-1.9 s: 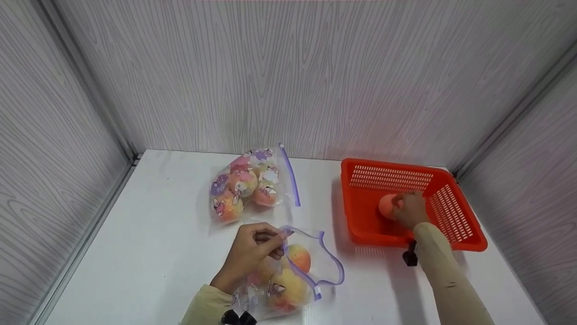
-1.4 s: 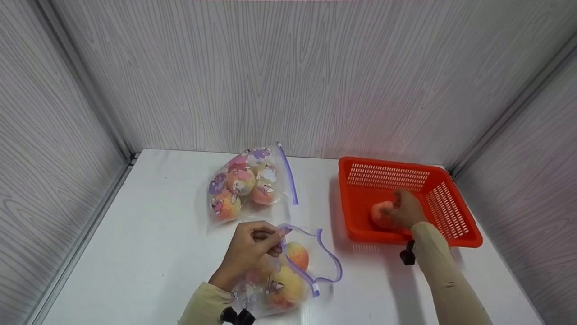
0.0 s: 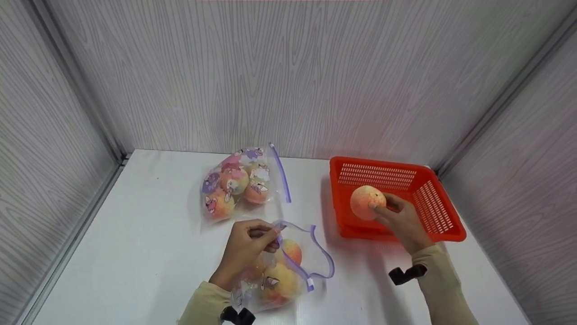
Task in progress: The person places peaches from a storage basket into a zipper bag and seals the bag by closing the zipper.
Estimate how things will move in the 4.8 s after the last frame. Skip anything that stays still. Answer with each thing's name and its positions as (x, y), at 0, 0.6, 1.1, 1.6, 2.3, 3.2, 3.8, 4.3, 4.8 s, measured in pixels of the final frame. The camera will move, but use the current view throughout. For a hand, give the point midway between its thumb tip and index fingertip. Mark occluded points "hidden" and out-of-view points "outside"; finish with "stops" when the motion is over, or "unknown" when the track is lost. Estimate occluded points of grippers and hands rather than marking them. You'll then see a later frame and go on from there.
peach: (368, 202) (337, 227) (320, 243) (311, 246) (286, 252) (285, 253) (270, 246) (282, 244) (284, 238)
printed zipper bag of peaches: (276, 271) (276, 272) (277, 272) (276, 274) (276, 271) (275, 271) (270, 259) (279, 260) (290, 254)
left hand: (276, 226) (275, 226) (276, 227) (276, 228) (277, 226) (278, 223) (265, 209) (256, 210) (252, 226)
right hand: (368, 195) (340, 217) (322, 235) (317, 241) (327, 235) (293, 274) (304, 249) (314, 233) (319, 227)

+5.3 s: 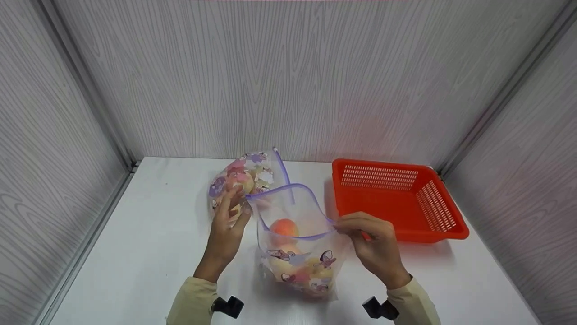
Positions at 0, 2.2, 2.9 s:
left hand: (244, 192) (229, 223) (238, 211)
right hand: (334, 224) (359, 214) (363, 218)

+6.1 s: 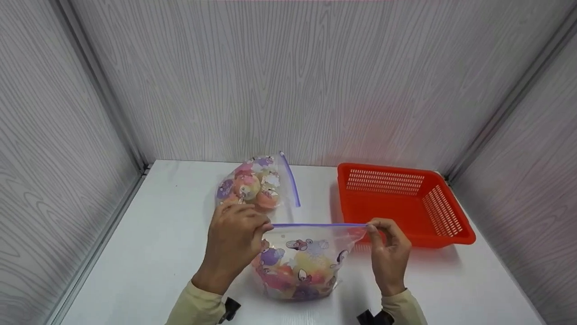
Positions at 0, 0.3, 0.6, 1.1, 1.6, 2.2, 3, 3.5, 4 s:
printed zipper bag of peaches: (300, 260) (298, 260) (299, 261) (298, 259) (296, 261) (292, 260) (266, 258) (244, 250) (270, 258)
left hand: (267, 220) (252, 220) (242, 221) (239, 217) (240, 215) (238, 215) (233, 240) (241, 232) (276, 240)

